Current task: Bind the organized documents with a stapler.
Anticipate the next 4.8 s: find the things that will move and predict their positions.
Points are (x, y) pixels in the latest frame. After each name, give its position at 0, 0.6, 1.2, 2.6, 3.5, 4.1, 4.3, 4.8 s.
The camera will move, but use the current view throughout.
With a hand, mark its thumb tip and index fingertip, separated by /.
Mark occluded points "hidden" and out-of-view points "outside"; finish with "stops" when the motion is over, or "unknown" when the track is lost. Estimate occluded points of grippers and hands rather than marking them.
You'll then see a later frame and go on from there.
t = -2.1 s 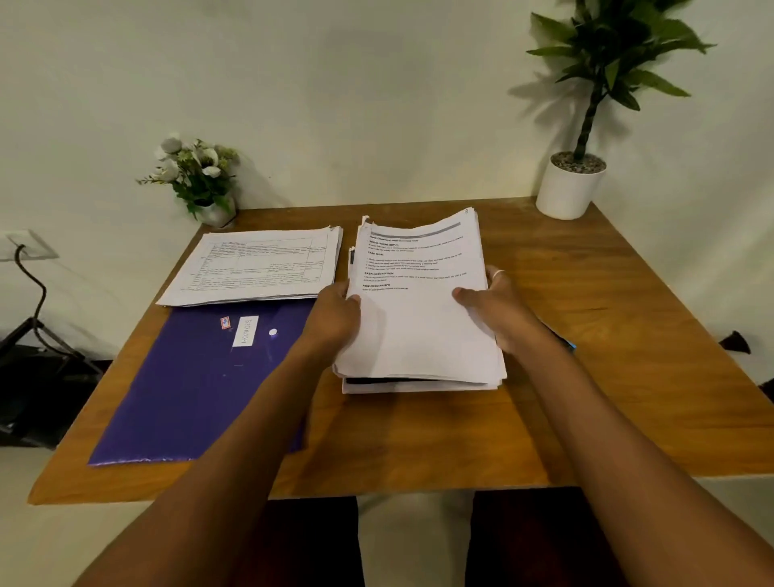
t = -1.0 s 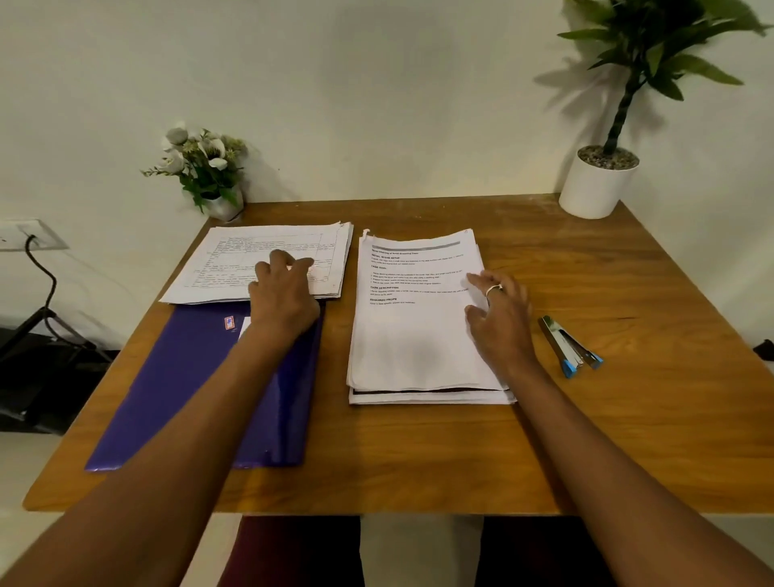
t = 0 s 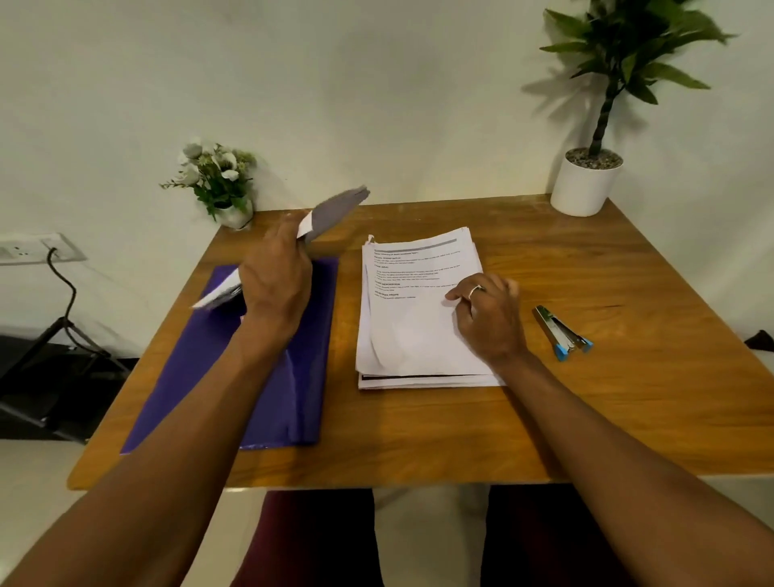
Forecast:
document set with printed tables: (288, 246) (355, 353) (367, 334) (423, 457) (446, 453) (455, 282) (449, 294) (383, 249)
left hand: (291, 237)/(295, 216) (407, 430)/(419, 383) (393, 429)/(370, 378) (416, 327)/(422, 342) (391, 339)/(391, 353) (391, 251)/(401, 248) (410, 315)/(394, 291) (377, 324)/(366, 303)
right hand: (467, 299)/(453, 298) (431, 368)/(429, 356) (442, 376)/(445, 349) (473, 355)/(459, 331) (545, 319)/(561, 316) (503, 265)/(507, 252) (487, 314)/(492, 304) (497, 350)/(499, 325)

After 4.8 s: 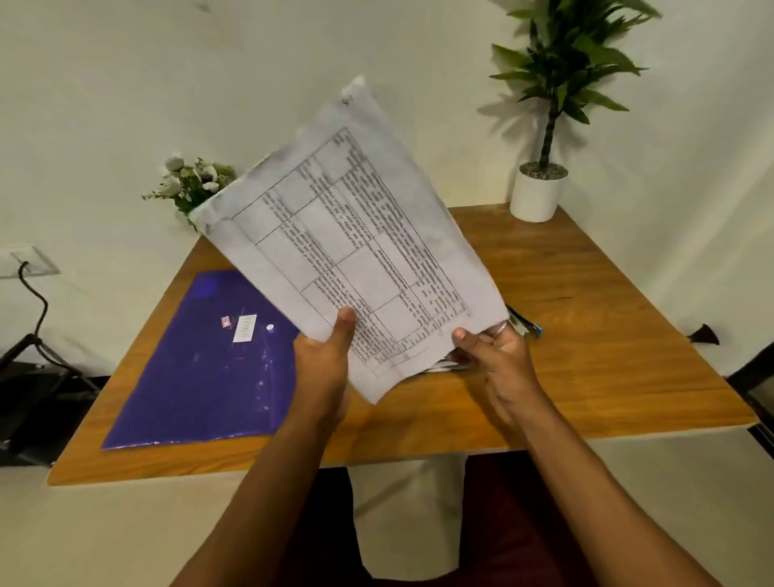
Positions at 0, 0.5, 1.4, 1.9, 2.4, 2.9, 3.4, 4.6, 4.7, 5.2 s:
document set with printed tables: (353, 242) (429, 290) (420, 339) (418, 342) (414, 287) (444, 270) (420, 298) (379, 279) (395, 277) (412, 315)
left hand: (350, 310)/(340, 294) (318, 303)/(310, 283) (349, 350)/(347, 327) (344, 359)/(342, 335) (373, 354)/(358, 334) (353, 319)/(346, 283) (378, 331)/(358, 306) (398, 358)/(379, 330) (363, 346)/(355, 327) (325, 312)/(330, 300)
right hand: (457, 331)/(459, 310) (487, 325)/(492, 294) (485, 345)/(488, 325) (484, 359)/(487, 335) (449, 336)/(453, 307) (471, 305)/(478, 282) (454, 327)/(458, 315) (435, 340)/(449, 303) (454, 335)/(465, 299) (485, 326)/(489, 296)

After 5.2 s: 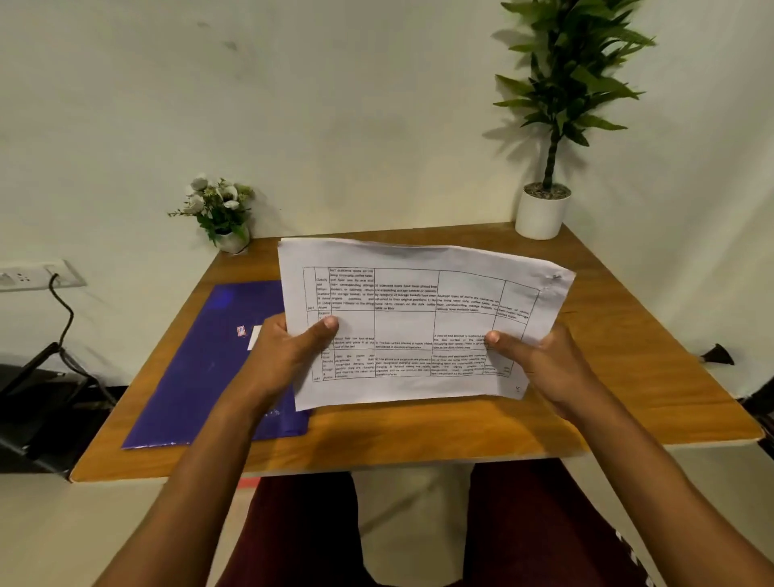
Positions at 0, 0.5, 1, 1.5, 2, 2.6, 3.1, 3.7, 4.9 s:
document set with printed tables: (417, 322) (414, 345) (427, 300) (444, 316) (435, 319) (430, 302) (429, 293) (423, 385) (425, 418)
blue and silver stapler: (532, 338) (532, 338) (532, 338) (532, 338) (532, 338) (532, 338) (532, 338) (532, 338) (403, 297)
left hand: (335, 318)/(340, 308) (345, 363)/(347, 348) (380, 362)/(372, 338) (365, 329)/(363, 307) (384, 312)/(389, 309) (378, 320)/(384, 315) (376, 324)/(377, 311) (370, 322)/(372, 317) (379, 348)/(376, 355)
right hand: (486, 333)/(490, 304) (478, 364)/(479, 346) (469, 334)/(474, 304) (485, 324)/(485, 290) (469, 324)/(468, 295) (464, 314)/(465, 286) (464, 316)/(463, 296) (457, 387)/(451, 374) (406, 315)/(406, 297)

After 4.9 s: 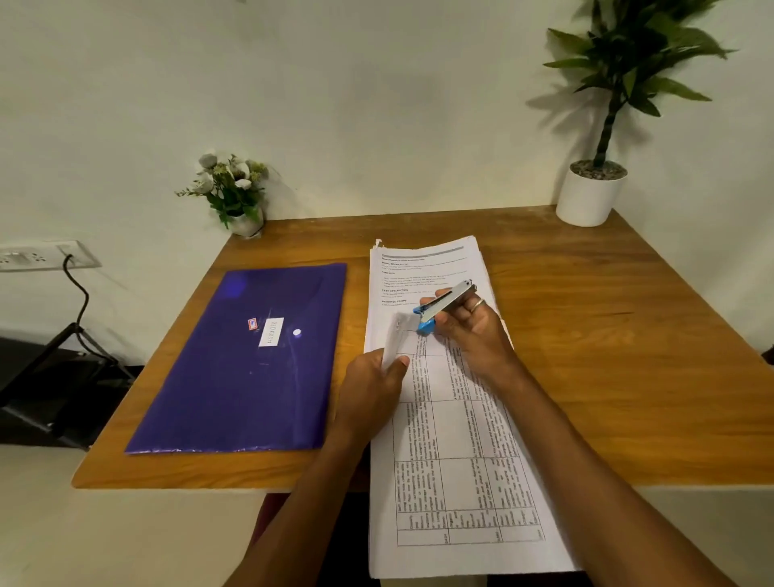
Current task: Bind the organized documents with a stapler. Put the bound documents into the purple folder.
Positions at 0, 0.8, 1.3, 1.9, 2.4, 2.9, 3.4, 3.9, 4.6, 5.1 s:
document set with printed tables: (457, 436) (463, 442) (461, 440) (464, 434) (443, 309) (432, 310) (483, 346) (489, 348) stops
blue and silver stapler: (443, 306) (426, 308) (417, 307) (546, 319) (560, 324) (580, 331) stops
purple plastic folder: (254, 355) (254, 355) (254, 355) (254, 355) (254, 355) (254, 355) (254, 355) (254, 355) (286, 372) (286, 372)
left hand: (404, 351)/(400, 358) (406, 353)/(404, 362) (404, 352)/(402, 360) (403, 348)/(403, 341) (385, 246)/(387, 258) (394, 296)/(394, 300) (433, 331)/(429, 314) (340, 315)/(333, 301) (324, 362)/(309, 351) (330, 367)/(322, 349)
right hand: (436, 315)/(436, 294) (425, 315)/(416, 298) (415, 313)/(409, 295) (537, 324)/(554, 327) (481, 297)/(485, 287) (468, 306)/(490, 282) (521, 337)/(549, 305) (466, 326)/(469, 299) (317, 366)/(340, 320) (348, 340)/(339, 299)

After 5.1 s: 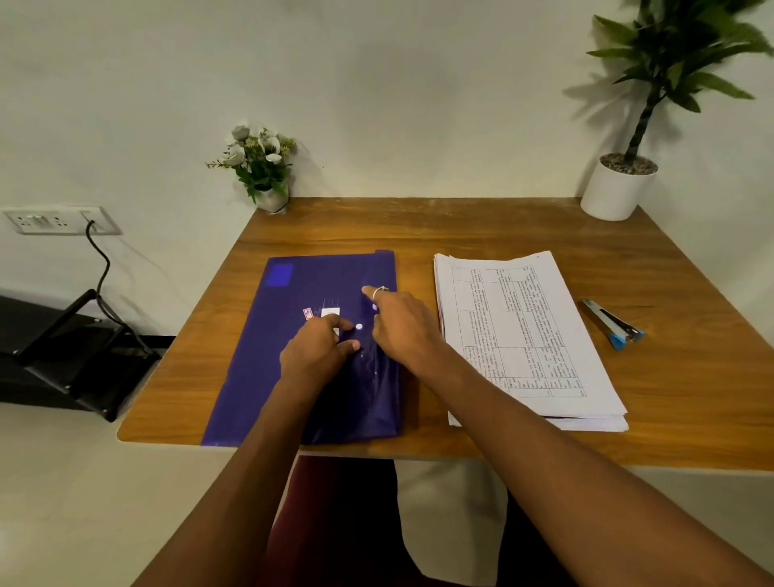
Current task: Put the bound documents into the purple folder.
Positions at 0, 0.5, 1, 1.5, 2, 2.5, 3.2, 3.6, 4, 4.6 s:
document set with printed tables: (518, 330) (518, 330) (518, 330) (518, 330) (513, 331) (518, 327) (463, 371) (455, 379) (481, 356) (481, 352)
purple plastic folder: (314, 345) (320, 346) (290, 339) (292, 344) (292, 343) (292, 343) (285, 344) stops
left hand: (359, 342)/(350, 325) (363, 337)/(344, 321) (319, 313)/(322, 310) (391, 347)/(338, 342) (389, 345)/(337, 341) (388, 346)/(336, 342) (380, 340)/(336, 334) (371, 341)/(333, 329) (389, 345)/(339, 344) (361, 355)/(344, 314)
right hand: (377, 317)/(369, 277) (427, 327)/(421, 314) (385, 350)/(396, 331) (529, 319)/(572, 302) (533, 316)/(565, 298) (545, 305)/(559, 312) (468, 337)/(481, 321) (462, 341)/(493, 314) (491, 309)/(503, 302) (477, 299)/(476, 289)

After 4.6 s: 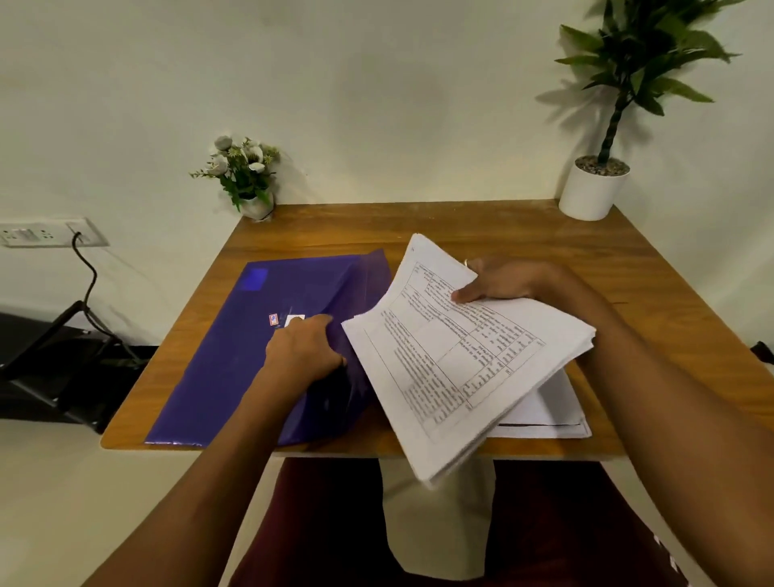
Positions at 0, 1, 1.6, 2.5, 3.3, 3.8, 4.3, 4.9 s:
document set with printed tables: (457, 351) (357, 329) (293, 355) (271, 363) stops
document set with gray header and text: (544, 405) (544, 405) (544, 405) (487, 337) (441, 366) (426, 403) (424, 400) (430, 373)
purple plastic folder: (266, 349) (258, 346) (290, 352) (281, 359) (275, 359) (266, 354) stops
left hand: (343, 357)/(327, 318) (309, 326)/(308, 345) (333, 322)/(329, 339) (344, 347)/(335, 358) (349, 346)/(337, 358) (345, 347)/(333, 358) (340, 342)/(330, 351) (349, 332)/(333, 301)
right hand: (455, 300)/(453, 290) (383, 294)/(391, 282) (343, 312)/(351, 296) (506, 322)/(542, 302) (464, 327)/(468, 319) (450, 338)/(460, 328) (438, 341)/(430, 321) (448, 302)/(448, 294)

